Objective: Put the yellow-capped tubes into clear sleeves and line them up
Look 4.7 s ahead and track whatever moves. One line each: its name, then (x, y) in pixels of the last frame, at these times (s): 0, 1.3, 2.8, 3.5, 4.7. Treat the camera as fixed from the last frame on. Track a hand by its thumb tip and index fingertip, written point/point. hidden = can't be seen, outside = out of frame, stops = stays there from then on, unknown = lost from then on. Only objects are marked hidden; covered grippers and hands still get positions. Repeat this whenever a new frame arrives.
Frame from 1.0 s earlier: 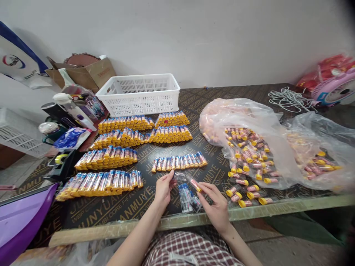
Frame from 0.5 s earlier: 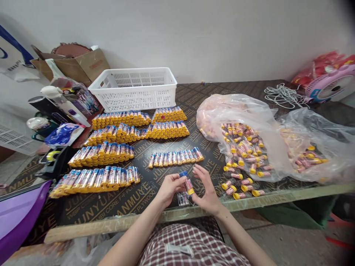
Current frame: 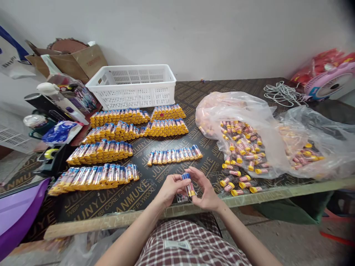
yellow-capped pink tube: (190, 188) (197, 151) hidden hidden hidden
clear sleeve with blue top: (187, 183) (196, 148) hidden hidden hidden
yellow-capped pink tube: (227, 167) hidden (188, 179) (190, 188) (189, 153)
clear sleeve with blue top: hidden (180, 183) (177, 172) (187, 182) (188, 150)
left hand: (191, 180)/(191, 183) (180, 183)/(177, 181) (171, 166)/(172, 171) (191, 181)/(190, 183) (179, 184)/(177, 182)
right hand: (194, 196)/(190, 169) (200, 158)/(195, 142) (194, 184)/(189, 178) (194, 194)/(187, 170) (191, 159)/(183, 144)

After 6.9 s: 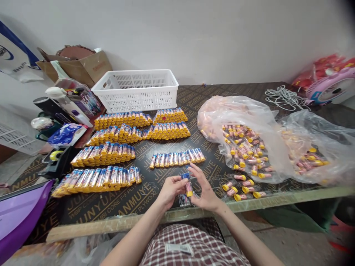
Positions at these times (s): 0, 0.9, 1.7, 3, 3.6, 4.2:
yellow-capped pink tube: (189, 189) (191, 191) (187, 156) hidden hidden hidden
clear sleeve with blue top: (186, 181) (189, 185) (186, 154) hidden hidden hidden
yellow-capped pink tube: hidden hidden hidden (211, 177) (194, 181) (189, 184)
clear sleeve with blue top: hidden hidden (182, 189) (184, 175) (178, 173) (179, 174)
left hand: (189, 180)/(189, 182) (192, 183)/(191, 184) (180, 188)/(179, 189) (184, 175)/(181, 175) (175, 168)/(173, 172) (184, 174)/(181, 173)
right hand: (193, 194)/(188, 170) (195, 197)/(190, 171) (188, 162)/(182, 147) (210, 177)/(207, 174) (201, 191)/(197, 183) (197, 191)/(191, 182)

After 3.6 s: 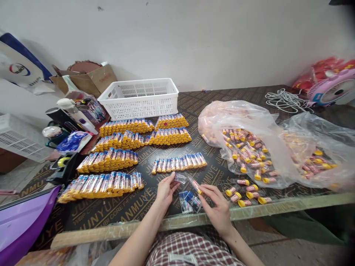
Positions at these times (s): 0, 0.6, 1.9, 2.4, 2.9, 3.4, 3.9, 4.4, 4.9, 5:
yellow-capped pink tube: (195, 185) (190, 189) (193, 195) (184, 162) hidden hidden hidden hidden hidden hidden
clear sleeve with blue top: (180, 178) (180, 179) (190, 189) (184, 159) hidden hidden hidden hidden hidden hidden
yellow-capped pink tube: (243, 182) (243, 182) (243, 182) (243, 182) (237, 175) (221, 173) (196, 183) (187, 186) (190, 196) (190, 196)
clear sleeve with blue top: hidden hidden hidden (183, 196) (185, 194) (180, 184) (179, 178) (182, 180) (189, 189) (189, 189)
left hand: (176, 173)/(175, 177) (185, 179)/(182, 178) (195, 189)/(194, 194) (184, 198)/(181, 194) (181, 193)/(181, 196) (182, 185)/(177, 181) (175, 173)/(175, 178) (184, 178)/(183, 177) (192, 188)/(191, 190) (192, 188)/(191, 190)
right hand: (202, 196)/(198, 187) (199, 196)/(192, 187) (197, 203)/(191, 176) (185, 168)/(178, 152) (235, 176)/(233, 175) (219, 175)/(217, 173) (201, 190)/(195, 181) (196, 193)/(190, 181) (196, 202)/(188, 177) (196, 202)/(188, 177)

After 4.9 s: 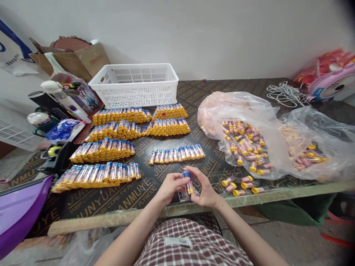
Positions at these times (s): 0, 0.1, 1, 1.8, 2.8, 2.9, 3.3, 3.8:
yellow-capped pink tube: (190, 187) (190, 187) (196, 152) hidden hidden hidden hidden hidden
clear sleeve with blue top: (187, 180) (187, 180) (193, 150) hidden hidden hidden hidden hidden
yellow-capped pink tube: (226, 182) (226, 182) hidden (213, 170) (185, 182) (186, 185) (188, 188) (186, 183)
clear sleeve with blue top: hidden hidden (180, 184) (178, 174) (181, 175) (184, 178) (186, 181) (184, 177)
left hand: (191, 179)/(190, 181) (190, 179)/(189, 181) (177, 184)/(176, 186) (181, 176)/(176, 172) (184, 175)/(183, 175) (186, 177)/(187, 180) (189, 180)/(189, 182) (187, 172)/(184, 174)
right hand: (194, 192)/(187, 169) (193, 192)/(187, 169) (198, 162)/(191, 150) (213, 174)/(206, 167) (192, 187)/(188, 168) (192, 190)/(187, 167) (192, 194)/(186, 170) (190, 192)/(190, 165)

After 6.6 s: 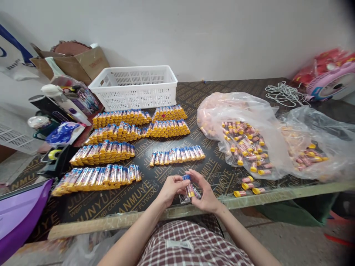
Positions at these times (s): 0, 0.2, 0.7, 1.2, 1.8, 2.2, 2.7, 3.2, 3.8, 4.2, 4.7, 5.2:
yellow-capped pink tube: (190, 190) (190, 190) (189, 189) (167, 153) hidden hidden hidden hidden hidden hidden hidden hidden
clear sleeve with blue top: (187, 183) (188, 183) (187, 182) (167, 151) hidden hidden hidden hidden hidden hidden hidden hidden
yellow-capped pink tube: (247, 180) (247, 180) (247, 180) (247, 180) (229, 182) (228, 180) (200, 173) (189, 181) (190, 190) (191, 191) (190, 191) (188, 187)
clear sleeve with blue top: hidden hidden hidden hidden (181, 188) (181, 189) (178, 172) (179, 174) (189, 183) (189, 184) (188, 184) (187, 181)
left hand: (191, 182)/(188, 185) (191, 182)/(188, 185) (190, 180)/(186, 182) (172, 150)/(168, 152) (178, 185)/(177, 188) (180, 184)/(176, 186) (178, 170)/(176, 173) (175, 169)/(176, 172) (191, 181)/(193, 184) (193, 183)/(192, 186) (192, 183)/(190, 186) (188, 177)/(185, 180)
right hand: (194, 196)/(190, 171) (193, 196)/(191, 171) (192, 195)/(192, 169) (218, 179)/(219, 167) (226, 179)/(223, 177) (229, 182)/(224, 178) (205, 180)/(202, 172) (195, 188)/(189, 179) (194, 196)/(190, 171) (195, 197)/(192, 172) (194, 198)/(192, 171) (191, 195)/(193, 168)

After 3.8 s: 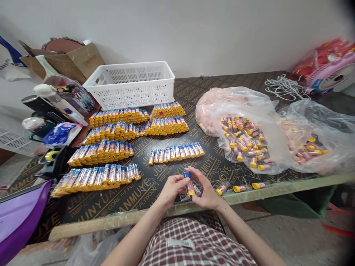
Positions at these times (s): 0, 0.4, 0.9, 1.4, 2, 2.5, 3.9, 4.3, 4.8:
yellow-capped pink tube: (190, 188) (190, 188) (189, 188) (187, 184) (163, 155) hidden hidden hidden hidden
clear sleeve with blue top: (188, 180) (188, 182) (188, 182) (186, 179) (163, 152) hidden hidden hidden hidden
yellow-capped pink tube: (222, 190) (222, 190) (222, 190) (222, 190) (222, 190) (214, 185) (188, 182) (189, 189) (191, 191)
clear sleeve with blue top: hidden hidden hidden hidden hidden (181, 185) (180, 174) (187, 181) (189, 184)
left hand: (190, 179)/(192, 181) (192, 180)/(191, 183) (191, 181)/(190, 183) (187, 175)/(185, 178) (174, 167)/(170, 169) (177, 184)/(178, 185) (176, 168)/(177, 171) (190, 180)/(190, 182) (192, 184)/(193, 183)
right hand: (194, 193)/(189, 169) (194, 195)/(191, 169) (194, 195)/(191, 168) (190, 192)/(192, 166) (220, 184)/(215, 177) (220, 187)/(217, 184) (196, 188)/(192, 184) (195, 193)/(193, 170) (195, 198)/(191, 172)

